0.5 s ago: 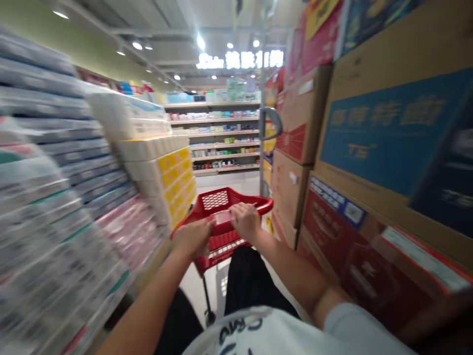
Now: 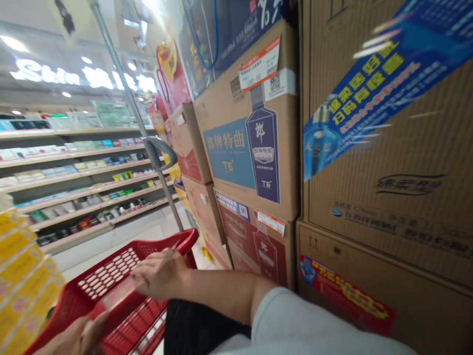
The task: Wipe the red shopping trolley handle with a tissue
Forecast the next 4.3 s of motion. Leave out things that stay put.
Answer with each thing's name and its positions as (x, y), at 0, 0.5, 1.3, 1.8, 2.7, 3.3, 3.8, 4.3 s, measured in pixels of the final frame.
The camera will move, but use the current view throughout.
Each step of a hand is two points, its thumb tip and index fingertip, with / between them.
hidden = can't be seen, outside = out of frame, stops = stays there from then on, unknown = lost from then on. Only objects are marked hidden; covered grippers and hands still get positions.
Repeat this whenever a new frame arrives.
red shopping trolley: (115, 315) (125, 313) (105, 317) (93, 302) (94, 299) (93, 305) (91, 306) (97, 309)
crumpled white tissue: hidden hidden (88, 323) (67, 346) (106, 263) (111, 270) (126, 265) (141, 270)

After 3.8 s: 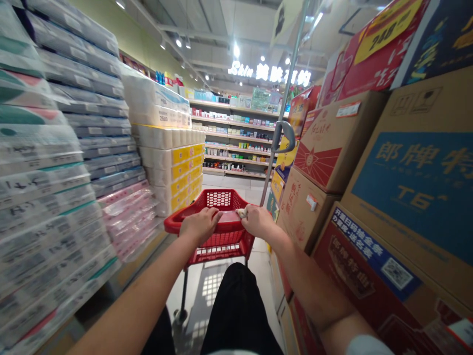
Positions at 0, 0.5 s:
crumpled white tissue: (242, 213) (246, 224)

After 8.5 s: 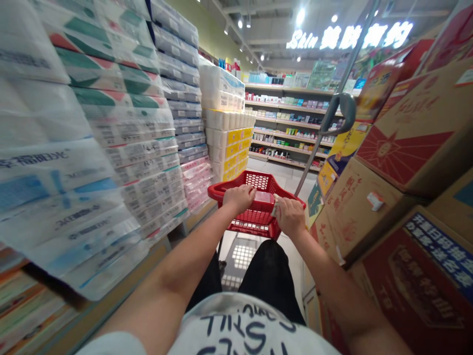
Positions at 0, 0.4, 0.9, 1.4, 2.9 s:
crumpled white tissue: (275, 207) (273, 206) (278, 208) (277, 205) (284, 211)
right hand: (278, 205)/(278, 199) (278, 200)/(279, 202) (280, 200)/(281, 204) (281, 199)/(281, 203) (285, 206)/(286, 208)

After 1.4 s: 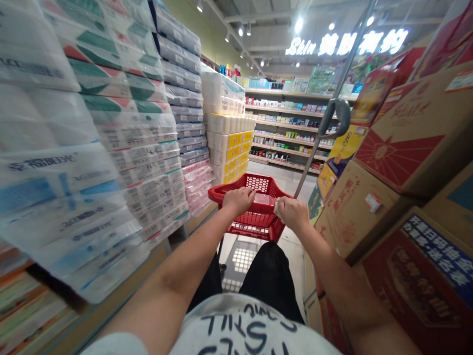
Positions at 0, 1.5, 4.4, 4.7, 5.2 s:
red shopping trolley: (256, 208) (253, 210) (251, 217) (248, 215) (249, 211)
crumpled white tissue: (277, 207) (284, 212) (263, 208) (263, 203) (262, 199)
right hand: (281, 200)/(281, 204) (285, 208)/(286, 210) (265, 203)/(267, 197) (267, 201)/(268, 197) (262, 195)/(262, 196)

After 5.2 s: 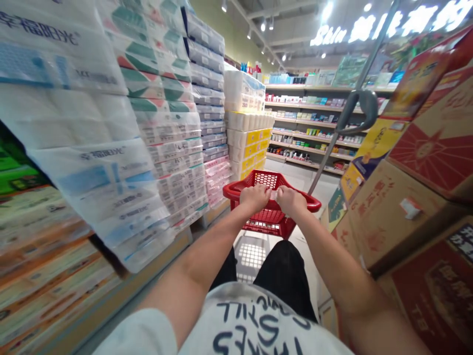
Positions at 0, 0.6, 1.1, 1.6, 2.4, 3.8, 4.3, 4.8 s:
crumpled white tissue: (279, 194) (272, 192) (273, 192) (264, 188) hidden hidden hidden hidden
left hand: (271, 190)/(265, 190) (271, 189)/(266, 188) (247, 187)/(241, 194) (249, 189)/(244, 195) (275, 193)/(270, 184) (253, 196)/(246, 194) (252, 198)/(246, 195) (247, 197)/(242, 196)
right hand: (279, 190)/(279, 192) (273, 189)/(273, 190) (274, 200)/(272, 191) (266, 201)/(263, 190) unknown

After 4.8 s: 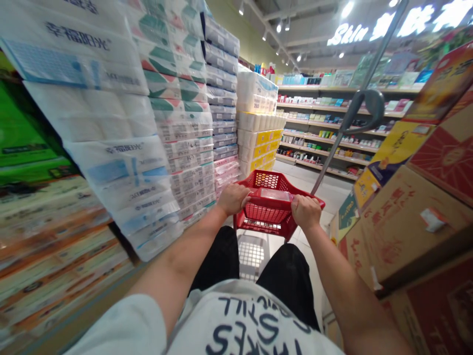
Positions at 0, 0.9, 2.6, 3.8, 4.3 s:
crumpled white tissue: hidden (242, 215) hidden (281, 195) (237, 200)
left hand: (253, 196)/(248, 195) (263, 189)/(249, 200) (281, 180)/(274, 179) (281, 207)/(285, 193) (240, 192)/(241, 193)

